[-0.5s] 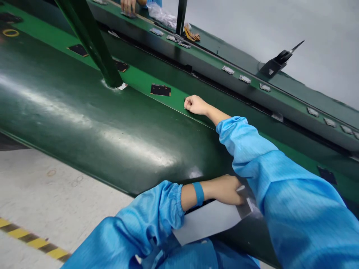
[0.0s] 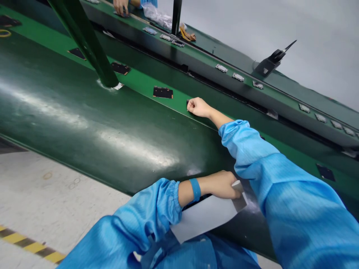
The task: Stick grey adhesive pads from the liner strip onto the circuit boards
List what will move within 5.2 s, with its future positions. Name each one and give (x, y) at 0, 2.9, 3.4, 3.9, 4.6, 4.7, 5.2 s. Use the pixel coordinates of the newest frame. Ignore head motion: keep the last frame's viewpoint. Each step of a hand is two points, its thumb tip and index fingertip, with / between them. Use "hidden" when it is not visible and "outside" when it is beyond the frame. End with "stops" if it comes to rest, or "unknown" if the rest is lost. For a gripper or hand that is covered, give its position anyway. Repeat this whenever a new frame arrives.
white liner strip with grey adhesive pads: (209, 214) hidden hidden (232, 188) (231, 202) stops

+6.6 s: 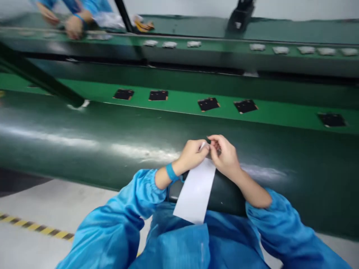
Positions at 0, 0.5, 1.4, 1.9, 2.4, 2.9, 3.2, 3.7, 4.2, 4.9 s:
white liner strip with grey adhesive pads: (197, 185) (201, 183) (200, 183) (199, 184) (196, 185) (197, 186) (197, 185) (198, 168) stops
left hand: (212, 147)/(206, 154) (212, 145)/(206, 153) (212, 145)/(206, 154) (214, 147)/(207, 156) (213, 147)/(206, 155) (214, 148)/(209, 156) (213, 148)/(208, 156) (201, 130)/(197, 139) stops
right hand: (215, 146)/(209, 141) (218, 112)/(215, 103) (228, 112)/(220, 104) (221, 109)/(221, 93) (186, 100)/(186, 104) (192, 102)/(191, 105) (196, 102)/(195, 106) (199, 111)/(202, 113) (202, 125)/(199, 130) (202, 128)/(199, 125)

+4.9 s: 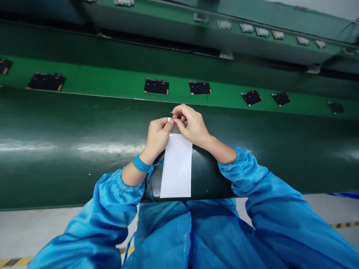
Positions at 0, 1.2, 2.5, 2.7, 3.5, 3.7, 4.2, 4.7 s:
white liner strip with grey adhesive pads: (177, 161) (173, 168) (178, 185) stops
left hand: (175, 121)/(174, 130) (178, 124)/(171, 137) (196, 145)/(195, 150) (201, 150)/(198, 150) (199, 152)/(199, 151) (198, 150)/(199, 150) (198, 149)/(199, 150) (198, 149)/(198, 153)
right hand: (177, 119)/(173, 116) (169, 91)/(163, 86) (111, 84)/(116, 84) (89, 89)/(92, 91) (110, 87)/(110, 89) (110, 83)/(110, 87) (124, 77)/(122, 81) (129, 90)/(127, 91)

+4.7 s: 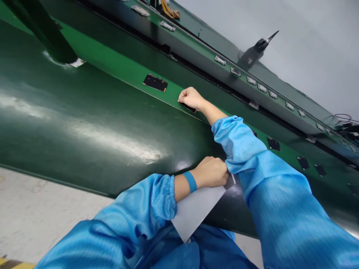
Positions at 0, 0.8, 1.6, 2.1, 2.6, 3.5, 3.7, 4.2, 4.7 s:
white liner strip with grey adhesive pads: (199, 205) (201, 203) (205, 174) (209, 173) (209, 168) (201, 165) stops
left hand: (227, 172)/(223, 176) (227, 170)/(223, 173) (215, 139)/(212, 146) (215, 141)/(210, 146) (213, 140)/(211, 140) (218, 141)/(213, 133) (217, 140)/(212, 133) (214, 137)/(209, 134) (214, 136)/(208, 134)
right hand: (180, 102)/(180, 103) (191, 108)/(192, 108) (216, 137)/(213, 139) (215, 138)/(208, 141) (221, 139)/(220, 135) (218, 139)/(222, 130) (219, 139)/(223, 129) (220, 138)/(223, 130) (225, 139)/(218, 133)

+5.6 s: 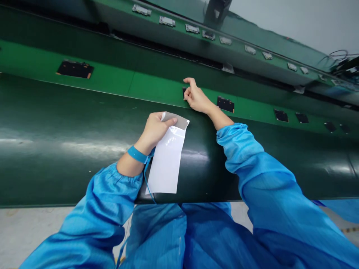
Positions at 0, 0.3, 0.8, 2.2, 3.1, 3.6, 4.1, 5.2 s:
white liner strip with grey adhesive pads: (167, 155) (167, 155) (166, 155) (171, 167) (175, 168) hidden hidden (145, 205)
left hand: (180, 120)/(177, 121) (180, 121)/(178, 121) (180, 121)/(178, 121) (182, 128)/(180, 132) (185, 128)/(185, 129) unknown
right hand: (182, 96)/(180, 83) (186, 99)/(184, 86) (193, 100)/(191, 88) (110, 83)/(110, 86) (128, 91)/(129, 92) (146, 91)/(145, 92) (155, 93)/(145, 90) (213, 147)/(207, 144)

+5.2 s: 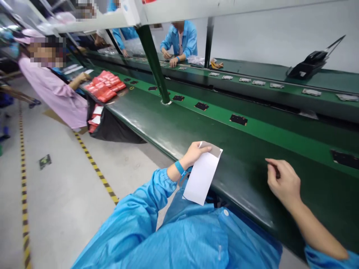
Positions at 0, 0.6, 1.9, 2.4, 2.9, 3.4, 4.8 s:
white liner strip with grey adhesive pads: (202, 174) (196, 178) (235, 171) (238, 174) (227, 166) (225, 158) (224, 162)
left hand: (214, 148)/(212, 147) (202, 151)/(204, 150) (254, 152)/(245, 150) (257, 157)/(247, 154) (252, 150)/(247, 147) (245, 145)/(239, 147) (245, 147)/(239, 147)
right hand: (268, 167)/(263, 162) (268, 177)/(268, 173) (259, 158)/(256, 156) (260, 160)/(260, 160) (251, 152)/(251, 152) (253, 148)/(252, 149) (252, 148)/(250, 140)

